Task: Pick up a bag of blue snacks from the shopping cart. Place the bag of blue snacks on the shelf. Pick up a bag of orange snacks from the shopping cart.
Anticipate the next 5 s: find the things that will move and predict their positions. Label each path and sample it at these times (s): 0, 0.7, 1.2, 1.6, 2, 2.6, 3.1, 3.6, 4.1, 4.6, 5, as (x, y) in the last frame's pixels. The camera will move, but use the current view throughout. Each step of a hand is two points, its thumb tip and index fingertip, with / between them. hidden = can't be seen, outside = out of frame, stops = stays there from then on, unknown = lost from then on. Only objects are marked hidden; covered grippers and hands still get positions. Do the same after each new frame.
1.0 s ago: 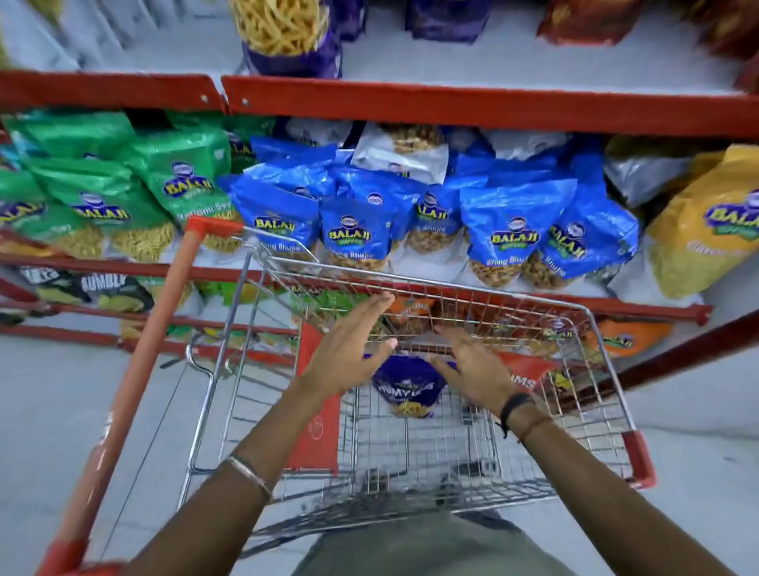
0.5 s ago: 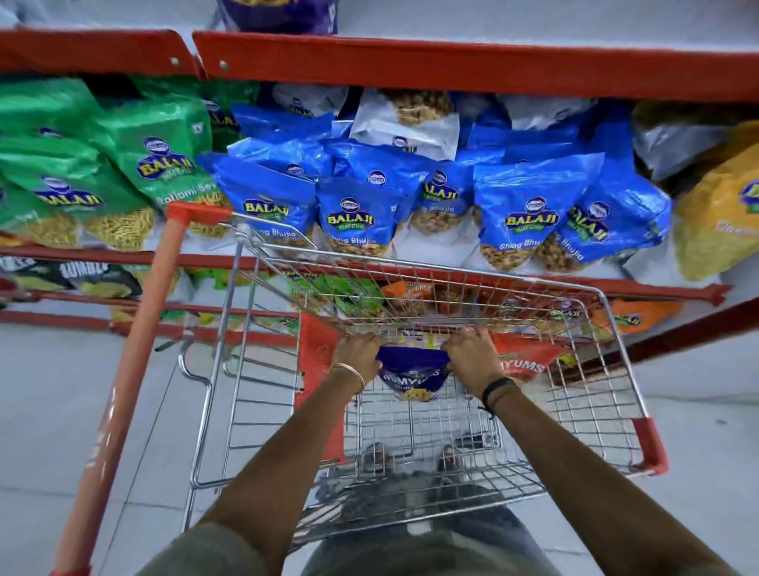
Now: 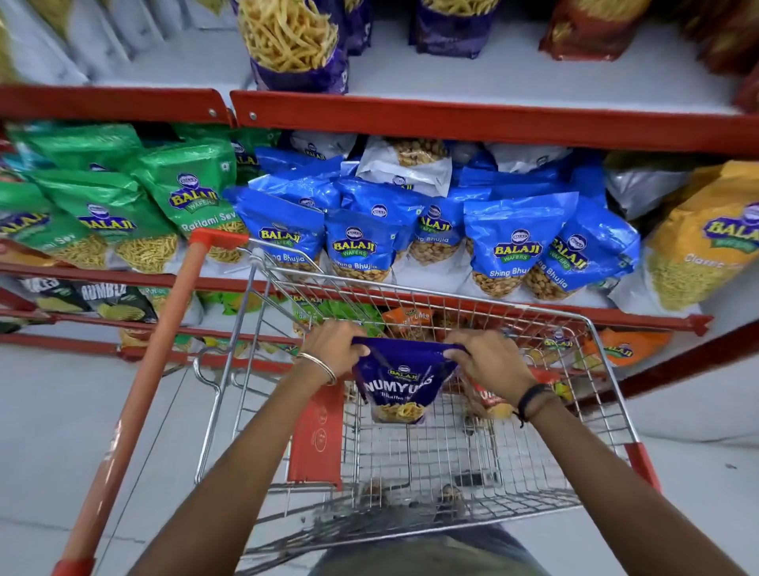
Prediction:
blue-purple Numyums snack bag: (402, 380) (474, 72) outside outside outside outside outside outside outside stops
orange Numyums snack bag: (495, 400) (495, 400) (495, 400) (495, 400) (495, 400) (495, 400) (495, 400) (495, 400) (495, 400) (495, 400) (518, 373)
left hand: (367, 347)/(366, 343) outside outside outside (466, 38)/outside (449, 39)/outside outside outside (444, 288)/(438, 261) (478, 420)/(458, 389) (486, 410)/(470, 396)
right hand: (446, 348)/(443, 346) outside outside outside (454, 40)/outside (484, 5)/outside outside (536, 0)/(498, 15) (582, 279)/(564, 273) (534, 424)/(556, 403) (514, 411)/(519, 391)

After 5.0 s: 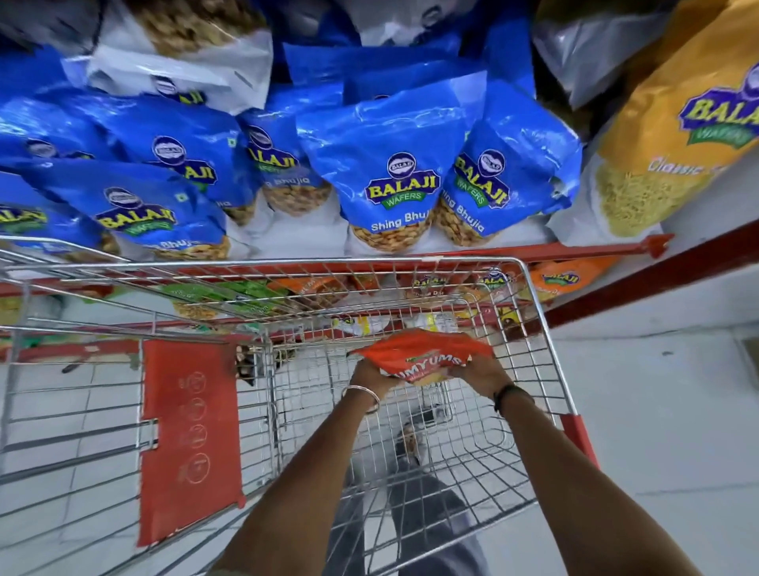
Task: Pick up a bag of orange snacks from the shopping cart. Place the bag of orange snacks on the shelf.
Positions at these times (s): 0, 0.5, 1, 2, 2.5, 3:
orange Numyums snack bag: (425, 359) (421, 360) (507, 56) outside outside outside
left hand: (406, 383)/(390, 364) (372, 364)/(371, 355) (309, 82)/(330, 47) unknown
right hand: (440, 376)/(449, 346) (440, 370)/(446, 354) (640, 112)/(611, 36) unknown

